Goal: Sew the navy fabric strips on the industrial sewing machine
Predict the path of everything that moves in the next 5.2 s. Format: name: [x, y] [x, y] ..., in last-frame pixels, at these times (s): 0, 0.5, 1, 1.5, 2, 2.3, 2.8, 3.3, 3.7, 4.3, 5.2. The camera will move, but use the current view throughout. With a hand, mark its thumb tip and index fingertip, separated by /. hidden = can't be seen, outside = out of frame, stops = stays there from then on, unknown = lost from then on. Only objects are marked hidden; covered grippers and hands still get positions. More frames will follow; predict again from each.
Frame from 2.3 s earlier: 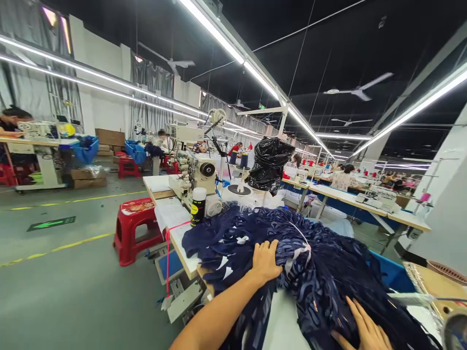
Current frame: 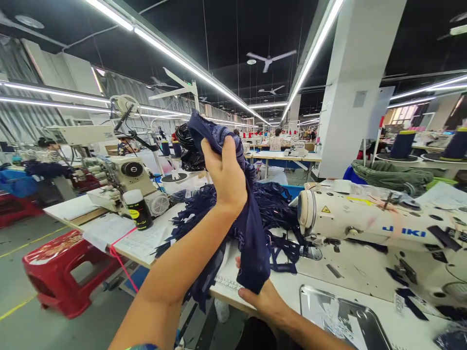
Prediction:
navy lace garment piece: [241, 185] [234, 225] [217, 228] [218, 232] [217, 233] stops
right hand: [240, 289]/[236, 265] [289, 262]/[290, 279] [295, 262]/[299, 281] [296, 265]/[300, 283] [283, 295]/[282, 314] [281, 299]/[279, 319] [275, 302]/[270, 318] [272, 305]/[265, 319] [271, 305]/[262, 318] [268, 307]/[261, 319] [266, 307]/[259, 319]

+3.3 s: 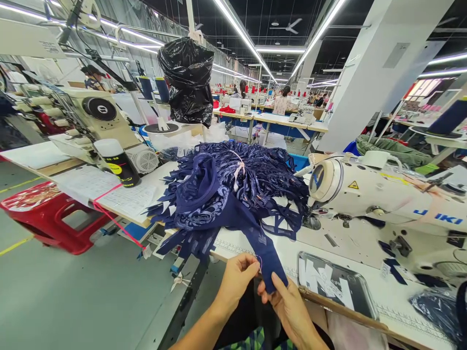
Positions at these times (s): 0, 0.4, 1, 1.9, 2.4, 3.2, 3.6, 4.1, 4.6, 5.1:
left hand: [263, 263]/[257, 271] [259, 264]/[256, 271] [257, 265]/[253, 271] [260, 265]/[254, 270] [255, 256]/[253, 264] [210, 246]/[216, 256] [233, 253]/[234, 260] [256, 262]/[250, 267] [256, 260]/[250, 265] [256, 266]/[252, 267]
right hand: [274, 273]/[265, 283] [272, 273]/[261, 282] [269, 274]/[260, 282] [268, 274]/[258, 282] [269, 274]/[258, 281] [270, 273]/[262, 285] [269, 273]/[260, 286] [266, 277]/[255, 282] [260, 281]/[251, 289] [259, 281]/[251, 289]

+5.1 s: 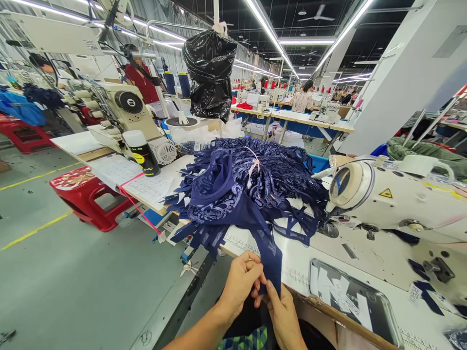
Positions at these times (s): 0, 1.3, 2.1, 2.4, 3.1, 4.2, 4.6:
navy lace garment piece: [226, 198] [221, 199] [221, 199] [215, 207] stops
left hand: [265, 265]/[261, 265] [256, 264]/[259, 269] [253, 260]/[257, 263] [244, 247]/[244, 241] [252, 239]/[253, 244] [254, 242]/[255, 245] [242, 231]/[246, 235]
right hand: [267, 281]/[258, 286] [257, 259]/[259, 260] [262, 254]/[256, 245] [254, 253]/[252, 258] [257, 239]/[256, 248] [259, 242]/[253, 250] [271, 249]/[266, 241]

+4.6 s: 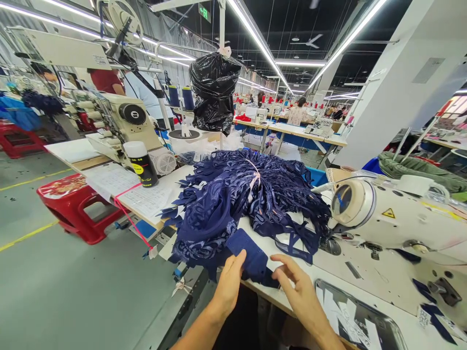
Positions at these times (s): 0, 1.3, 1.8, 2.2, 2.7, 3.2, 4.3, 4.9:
navy lace garment piece: [215, 226] [221, 223] [228, 217] [232, 221] [241, 229] [245, 228] [247, 231] [246, 232]
tied bundle of navy fabric strips: [257, 181] hidden [264, 175] stops
left hand: [247, 250]/[249, 254] [252, 237]/[256, 240] [259, 229]/[261, 233] unknown

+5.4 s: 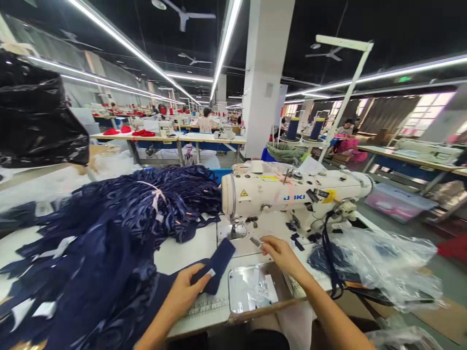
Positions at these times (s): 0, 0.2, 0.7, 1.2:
navy lace garment piece: [117, 287] [121, 268] [109, 301] [108, 289]
left hand: [215, 273]/[214, 279] [216, 264]/[212, 272] [219, 266]/[218, 269] [219, 267]/[219, 267]
right hand: [262, 245]/[256, 243] [272, 238]/[270, 238] [255, 245]/[256, 245] [258, 235]/[265, 242]

